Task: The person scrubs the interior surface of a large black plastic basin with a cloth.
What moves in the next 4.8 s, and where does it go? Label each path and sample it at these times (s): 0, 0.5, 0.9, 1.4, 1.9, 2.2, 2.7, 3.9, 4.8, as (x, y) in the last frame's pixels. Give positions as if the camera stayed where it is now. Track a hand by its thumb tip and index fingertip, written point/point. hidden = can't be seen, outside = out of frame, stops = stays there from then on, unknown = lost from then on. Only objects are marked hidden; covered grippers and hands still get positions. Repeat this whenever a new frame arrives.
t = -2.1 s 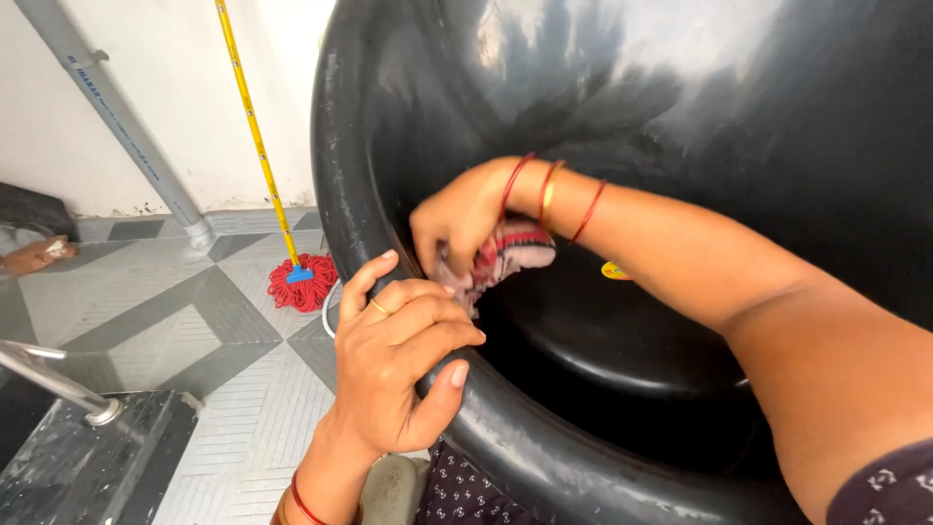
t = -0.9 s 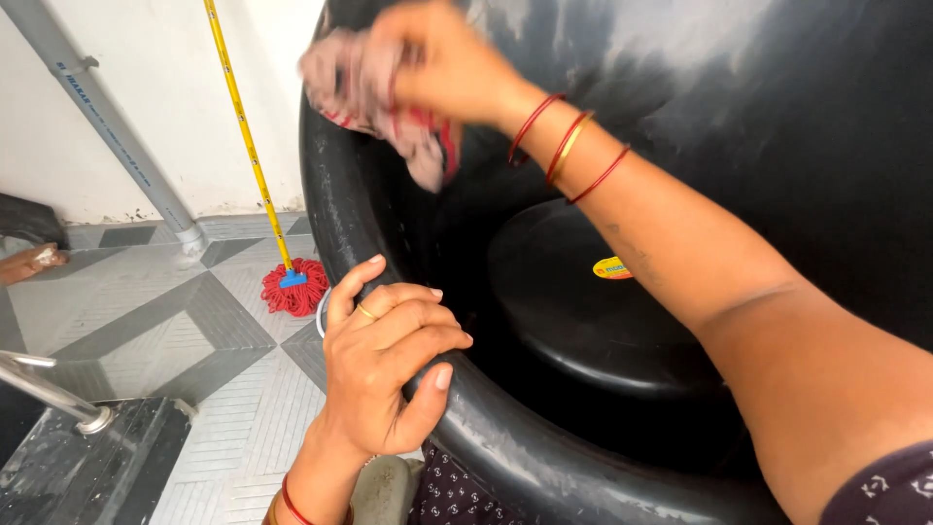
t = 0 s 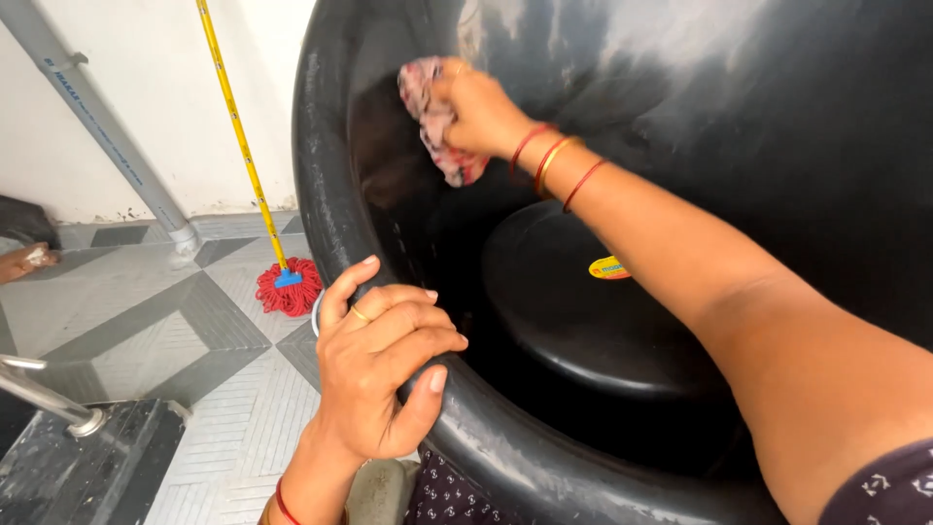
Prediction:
pink and red patterned cloth: (440, 122) (457, 246) (454, 99) (473, 218) (451, 225) (462, 249) (454, 135) (447, 264) (435, 213)
right hand: (447, 123)/(438, 105) (471, 243)/(454, 250) (468, 104)/(457, 89) (480, 207)/(468, 207) (456, 212)/(449, 206) (465, 239)/(455, 241) (472, 127)/(454, 115) (464, 256)/(465, 253) (428, 186)/(425, 189)

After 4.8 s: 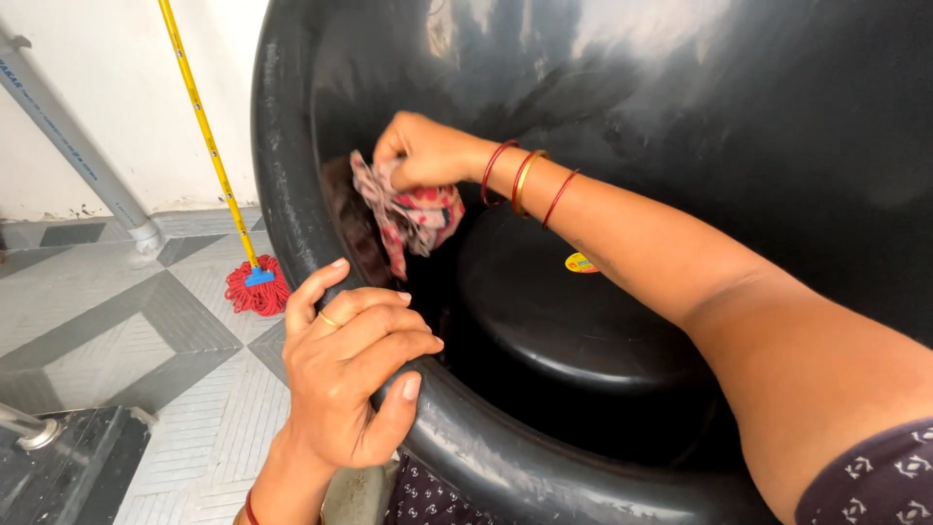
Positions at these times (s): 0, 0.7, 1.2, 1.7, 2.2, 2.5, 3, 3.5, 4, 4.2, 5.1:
pink and red patterned cloth: (408, 211) (405, 91) (433, 236) (443, 62) (458, 216) (479, 157) (466, 106) (481, 198) (506, 86) (501, 136) (426, 106)
right hand: (401, 183)/(398, 187) (433, 96)/(431, 84) (450, 227)/(448, 219) (475, 35)/(473, 20) (482, 207)/(474, 213) (485, 116)/(477, 118) (479, 121)/(464, 95) (491, 194)/(494, 185) (514, 103)/(505, 84) (508, 155)/(507, 141) (434, 113)/(427, 83)

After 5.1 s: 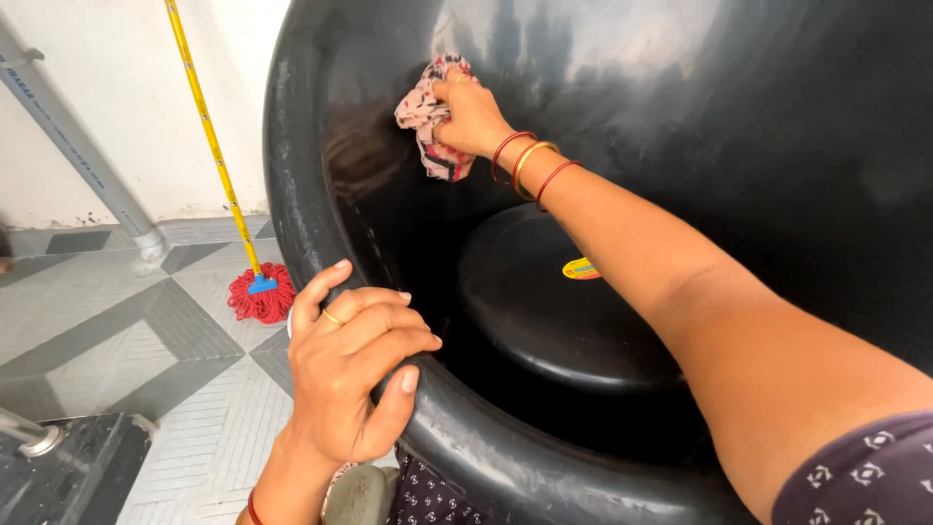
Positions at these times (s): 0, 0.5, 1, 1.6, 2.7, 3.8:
pink and red patterned cloth: (436, 117) (473, 186) (477, 145) (442, 107) (503, 75) (468, 131)
right hand: (443, 123)/(437, 94) (470, 177)/(455, 168) (464, 166)/(464, 157) (452, 90)/(446, 84) (515, 41)/(516, 20) (460, 137)/(452, 116)

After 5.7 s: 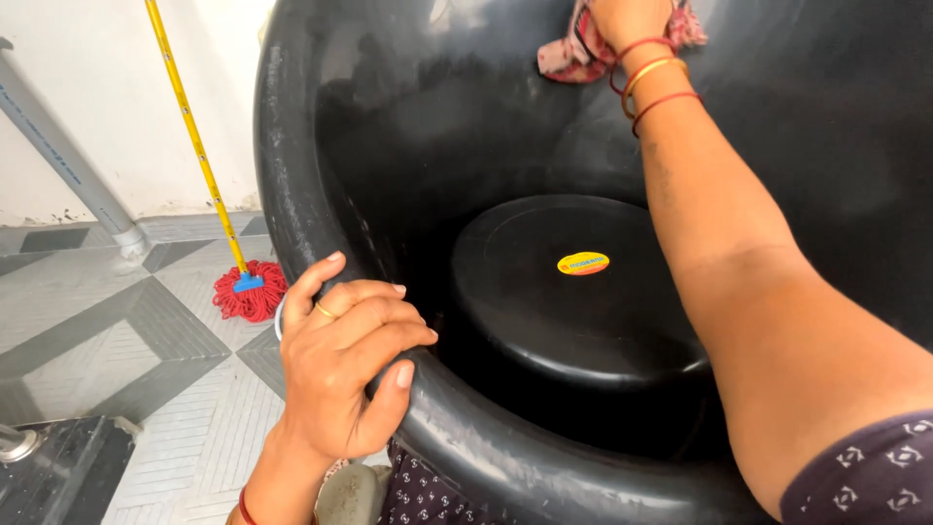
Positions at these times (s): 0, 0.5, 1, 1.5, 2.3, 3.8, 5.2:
pink and red patterned cloth: hidden (574, 143) (571, 130) (639, 67) (532, 143) (622, 69) (879, 137)
large black plastic basin: (608, 229) (606, 230) (615, 222) (614, 227) (605, 220) (606, 219) (562, 230)
left hand: (411, 363)/(423, 338) (412, 355)/(425, 333) (417, 372)/(429, 344) (414, 359)/(427, 335) (410, 381)/(422, 350) (407, 357)/(420, 334) (352, 314)/(375, 317)

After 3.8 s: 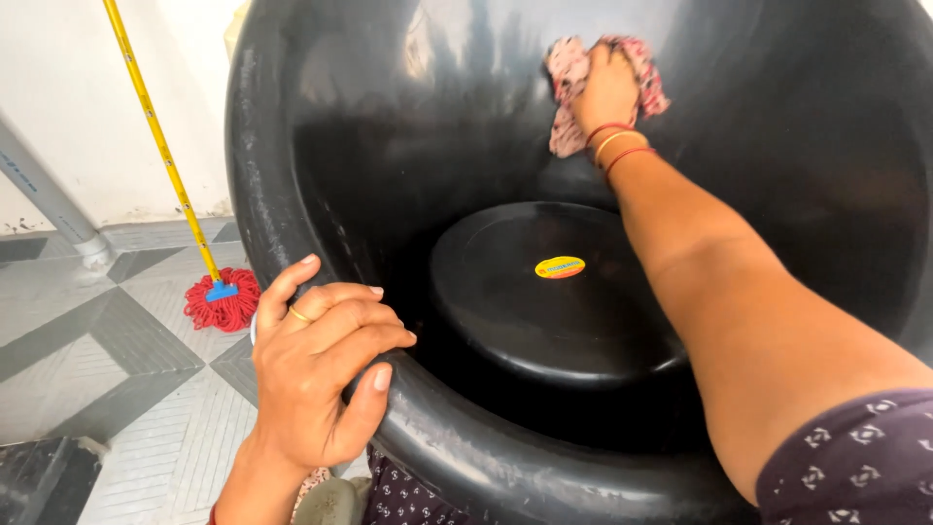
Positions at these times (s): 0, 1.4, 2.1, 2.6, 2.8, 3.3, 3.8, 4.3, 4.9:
pink and red patterned cloth: (598, 88) (826, 154) (763, 432) (890, 300) (768, 423) (841, 401) (830, 377) (846, 358) (816, 431)
large black plastic basin: (583, 229) (542, 240) (557, 263) (562, 259) (565, 255) (558, 258) (559, 247) stops
left hand: (390, 364)/(403, 342) (334, 322)/(357, 326) (543, 460)/(510, 411) (529, 448)/(504, 408) (535, 442)/(510, 406) (504, 469)/(491, 424) (511, 465)/(494, 417) (503, 447)/(489, 400) (489, 443)/(480, 393)
right hand: (588, 81)/(594, 56) outside (789, 481)/(791, 416) (916, 352)/(921, 299) (785, 490)/(775, 420) (853, 448)/(854, 359) (849, 419)/(858, 340) (863, 399)/(877, 329) (808, 496)/(844, 406)

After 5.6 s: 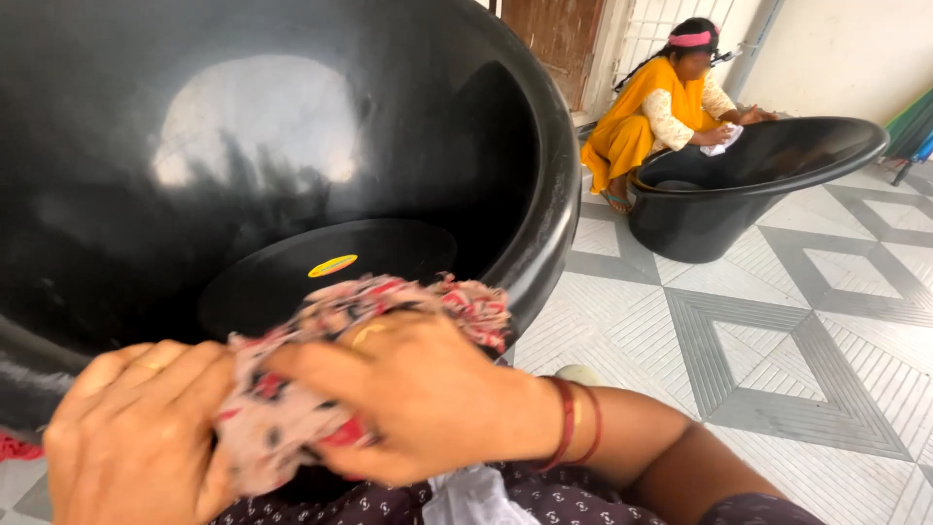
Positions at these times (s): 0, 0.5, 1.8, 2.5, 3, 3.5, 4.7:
pink and red patterned cloth: (338, 365) (446, 247) (436, 303) (489, 235) (326, 356) (270, 402) (16, 359)
large black plastic basin: (277, 209) (193, 250) (208, 241) (209, 236) (209, 240) (206, 233) (271, 230)
left hand: (226, 414)/(226, 354) (218, 399)/(208, 378) (231, 387)/(224, 363) (224, 384)/(218, 357) (232, 481)/(172, 319) (253, 448)/(195, 343) outside
right hand: (322, 445)/(286, 364) (443, 283)/(429, 223) (447, 343)/(436, 275) (494, 263)/(487, 203) (318, 420)/(260, 338) (388, 408)/(318, 320) (442, 354)/(415, 282)

